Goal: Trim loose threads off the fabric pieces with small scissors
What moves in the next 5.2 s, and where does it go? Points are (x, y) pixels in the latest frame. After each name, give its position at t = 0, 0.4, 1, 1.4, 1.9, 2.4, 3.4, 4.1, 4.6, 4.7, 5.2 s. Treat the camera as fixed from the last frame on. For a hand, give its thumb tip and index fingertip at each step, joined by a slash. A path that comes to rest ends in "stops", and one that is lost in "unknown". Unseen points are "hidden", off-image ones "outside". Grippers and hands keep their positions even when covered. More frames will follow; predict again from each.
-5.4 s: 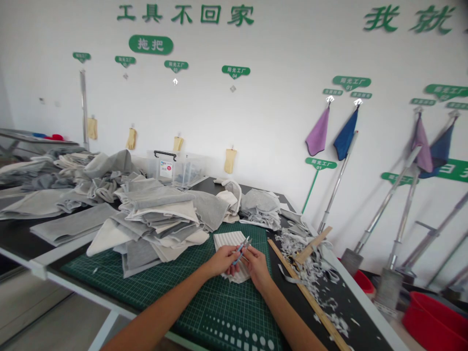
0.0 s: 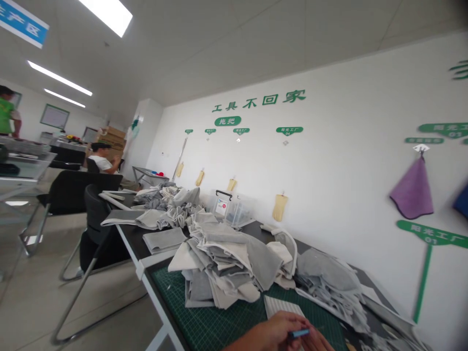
small blue thread snips: (298, 333) (307, 330) (309, 330) (309, 339) (308, 338) (302, 335) (301, 338) (304, 338) (305, 341) (306, 340) (310, 340)
left hand: (307, 324)/(313, 328) (304, 318)/(310, 327) (302, 328)/(311, 335) (307, 339)/(313, 338) (309, 343)/(313, 339) (308, 342)/(313, 337) (308, 345)/(316, 341) (309, 345)/(315, 339) (309, 345)/(314, 337) (308, 346)/(314, 336) (309, 347)/(314, 342)

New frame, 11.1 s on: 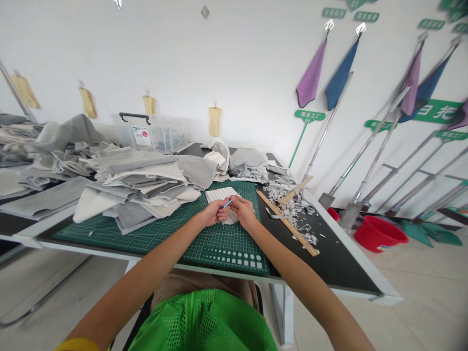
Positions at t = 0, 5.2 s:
small blue thread snips: (227, 204) (212, 200)
left hand: (230, 200)/(229, 204) (203, 202)/(211, 198)
right hand: (235, 197)/(231, 197) (243, 197)/(239, 189)

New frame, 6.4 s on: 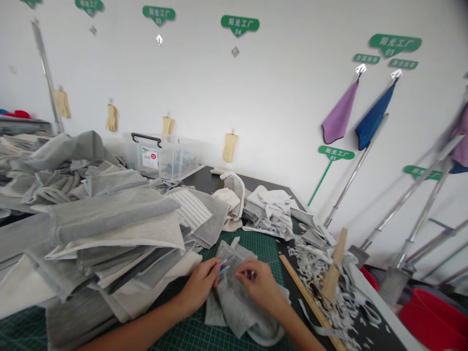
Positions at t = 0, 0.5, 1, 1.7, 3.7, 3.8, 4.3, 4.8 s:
small blue thread snips: (224, 267) (225, 264) (225, 264) (224, 262) (226, 264) (226, 264) (222, 271) (247, 275)
left hand: (222, 264)/(223, 276) (221, 262)/(225, 273) (221, 261)/(226, 272) (219, 261)/(223, 273) (220, 264)/(225, 275) (221, 264)/(225, 275) (222, 266)/(223, 276) (249, 272)/(250, 272)
right hand: (239, 273)/(237, 278) (334, 300)/(331, 298) (293, 285)/(292, 282) (230, 292)/(227, 296) unknown

